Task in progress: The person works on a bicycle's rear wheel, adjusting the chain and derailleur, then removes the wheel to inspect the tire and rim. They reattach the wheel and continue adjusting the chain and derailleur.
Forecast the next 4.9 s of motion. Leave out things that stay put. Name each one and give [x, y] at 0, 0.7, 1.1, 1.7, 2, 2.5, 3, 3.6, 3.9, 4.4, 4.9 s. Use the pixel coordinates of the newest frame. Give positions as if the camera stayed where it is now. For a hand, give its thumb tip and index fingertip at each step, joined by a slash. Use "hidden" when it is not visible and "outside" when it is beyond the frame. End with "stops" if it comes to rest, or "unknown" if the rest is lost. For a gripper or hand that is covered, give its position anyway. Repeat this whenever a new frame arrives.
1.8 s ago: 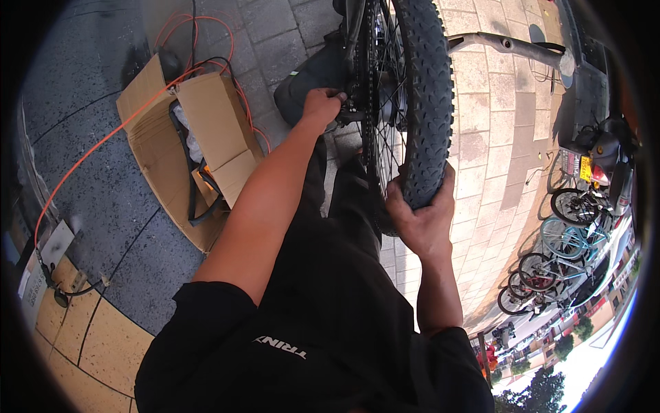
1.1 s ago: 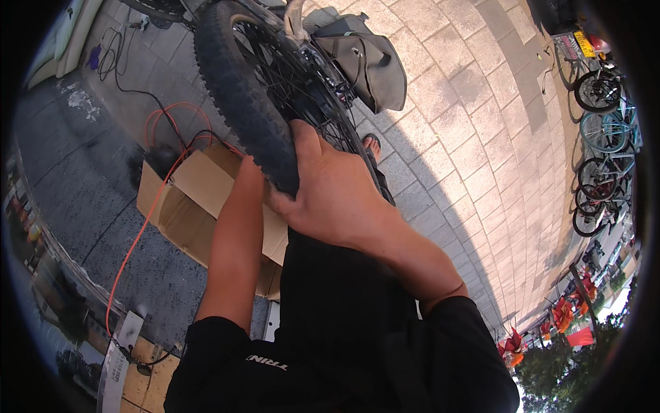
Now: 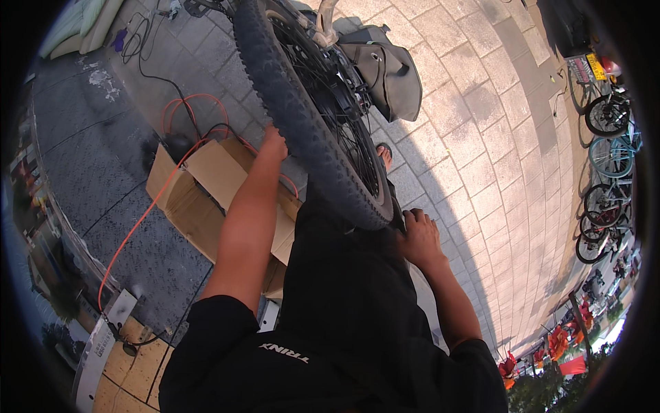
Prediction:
rear bicycle wheel with knobby black tire: [320, 114] [327, 106] [325, 110] [325, 104] [328, 102] [318, 103] [319, 106] [319, 107] [318, 106] [326, 112] [325, 113]
left hand: [293, 123]/[295, 119] [305, 116]/[303, 117] [297, 119]/[300, 117] [298, 119]/[300, 120] [308, 117]/[309, 121] [268, 95]/[268, 91] [278, 103]/[275, 95] [275, 103]/[274, 93] [276, 101]/[275, 90] [274, 96]/[276, 84] [273, 96]/[277, 83]
right hand: [400, 232]/[407, 211] [362, 218]/[379, 180] [379, 233]/[390, 202] [357, 220]/[379, 180] [360, 226]/[386, 184] [402, 237]/[410, 222] [331, 215]/[379, 184] [335, 231]/[381, 195] [346, 225]/[382, 196] [366, 244]/[410, 219] [365, 244]/[398, 217]

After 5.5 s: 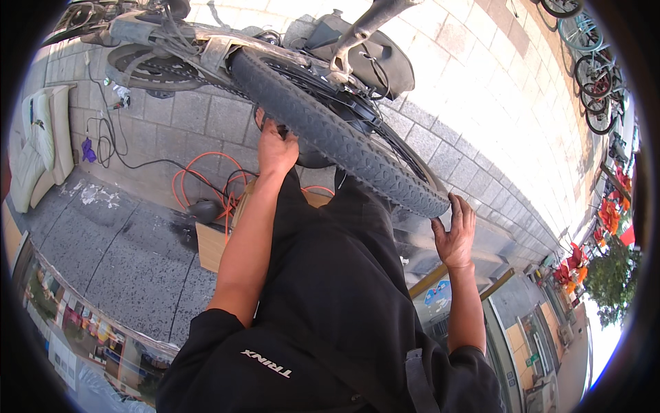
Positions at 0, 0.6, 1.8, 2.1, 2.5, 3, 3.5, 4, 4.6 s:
left hand: [291, 135]/[285, 123] [293, 129]/[286, 120] [289, 136]/[281, 127] [287, 136]/[282, 123] [283, 143]/[278, 128] [289, 135]/[284, 123] [292, 143]/[282, 133] [285, 142]/[280, 129] [283, 121]/[276, 94]
right hand: [436, 221]/[453, 193] [430, 222]/[450, 193] [347, 52]/[347, 58] [321, 67]/[324, 71] [321, 82]/[318, 81] [327, 70]/[328, 70] [319, 69]/[326, 73] [327, 66]/[331, 70] [340, 66]/[341, 74]

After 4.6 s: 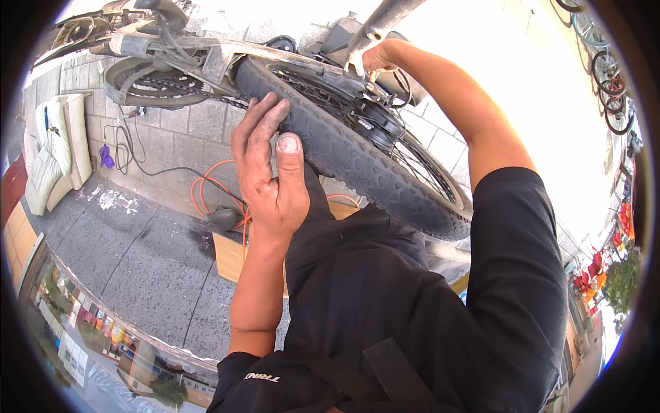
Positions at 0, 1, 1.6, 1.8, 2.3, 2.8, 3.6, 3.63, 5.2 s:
rear bicycle wheel with knobby black tire: [359, 139] [359, 138] [361, 137] [361, 139] [355, 140] [354, 142] [344, 143] [343, 143] [369, 142]
left hand: [292, 138]/[284, 107] [389, 273]/[397, 222] [277, 141]/[278, 109] [341, 194]/[338, 156] [265, 136]/[269, 111] [287, 130]/[285, 106] [300, 135]/[299, 111] [301, 135]/[299, 111] [373, 238]/[379, 220]
right hand: [359, 72]/[360, 80] [368, 83]/[374, 80] [365, 76]/[369, 75] [364, 76]/[368, 75] [364, 74]/[368, 74] [363, 72]/[367, 72] [358, 98]/[366, 71] [359, 97]/[367, 72] [456, 228]/[473, 206]

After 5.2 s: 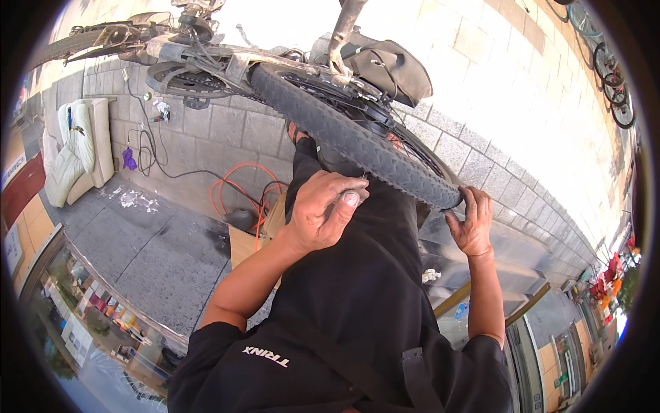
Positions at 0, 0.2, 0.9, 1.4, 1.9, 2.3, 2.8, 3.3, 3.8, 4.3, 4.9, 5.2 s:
rear bicycle wheel with knobby black tire: [359, 129] [361, 131] [361, 131] [361, 131] [361, 131] [361, 131] [361, 131] [361, 131] [372, 141] [367, 139] [368, 130] [366, 134]
left hand: [356, 197]/[362, 183] [333, 179]/[336, 175] [306, 152]/[305, 149] [279, 58]/[277, 46] [323, 58]/[328, 58] [337, 67]/[341, 68] [342, 79]/[350, 82] [343, 75]/[341, 83] [336, 76]/[331, 80] [337, 82]/[332, 84] stops
right hand: [450, 209]/[464, 185] [458, 211]/[466, 200] [449, 217]/[451, 217] [446, 209]/[447, 208] [415, 214]/[415, 213] [398, 226]/[398, 221] [381, 219]/[382, 214] [386, 226]/[389, 219] [420, 219]/[440, 221] [419, 209]/[436, 213] [419, 211]/[437, 213] [436, 219]/[446, 217]

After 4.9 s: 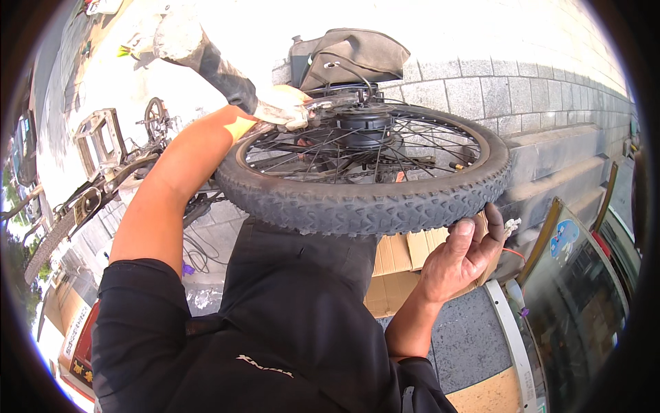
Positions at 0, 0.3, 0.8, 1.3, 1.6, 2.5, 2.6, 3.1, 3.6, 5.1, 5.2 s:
rear bicycle wheel with knobby black tire: [363, 157] [364, 159] [364, 161] [364, 164] [363, 156] [347, 169] [350, 164] [355, 162] [358, 161] [359, 157] [354, 156]
left hand: [311, 104]/[313, 110] [309, 105]/[311, 111] [308, 106]/[310, 114] [308, 104]/[310, 112] [308, 107]/[313, 114] [298, 110]/[305, 115] [297, 109]/[304, 114] [297, 107]/[304, 112] [296, 107]/[304, 112] [291, 104]/[302, 109] [291, 103]/[302, 108]
right hand: [467, 220]/[489, 205] [490, 209]/[500, 196] [503, 216]/[513, 209] [458, 215]/[477, 194] [482, 181]/[491, 176] [451, 232]/[467, 217] [460, 216]/[483, 199] [494, 206]/[514, 194] [492, 200]/[512, 176] [488, 186]/[514, 175] [485, 196]/[511, 184]

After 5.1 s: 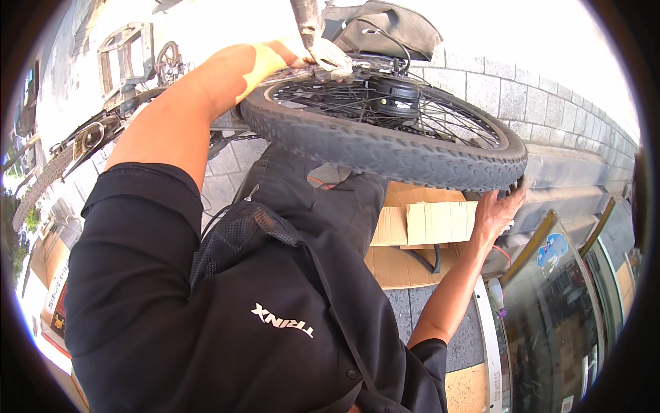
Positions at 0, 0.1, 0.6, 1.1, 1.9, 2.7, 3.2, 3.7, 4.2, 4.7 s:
rear bicycle wheel with knobby black tire: [387, 122] [386, 119] [399, 117] [399, 117] [399, 117] [399, 117] [374, 118] [374, 103] [384, 99] [378, 113]
left hand: [326, 60]/[334, 67] [326, 59]/[335, 66] [336, 43]/[345, 48] [244, 206]/[249, 189] [344, 291]/[350, 280] [262, 322]/[269, 308] [262, 193]/[264, 181] [271, 125]/[275, 120] [281, 123]/[286, 119] [310, 238]/[311, 235]
right hand: [498, 179]/[523, 175] [496, 186]/[521, 181] [490, 214]/[503, 205] [365, 368]/[351, 375] outside outside [457, 160]/[468, 123] [454, 145]/[462, 124] [439, 148]/[446, 118] [452, 176]/[461, 136]

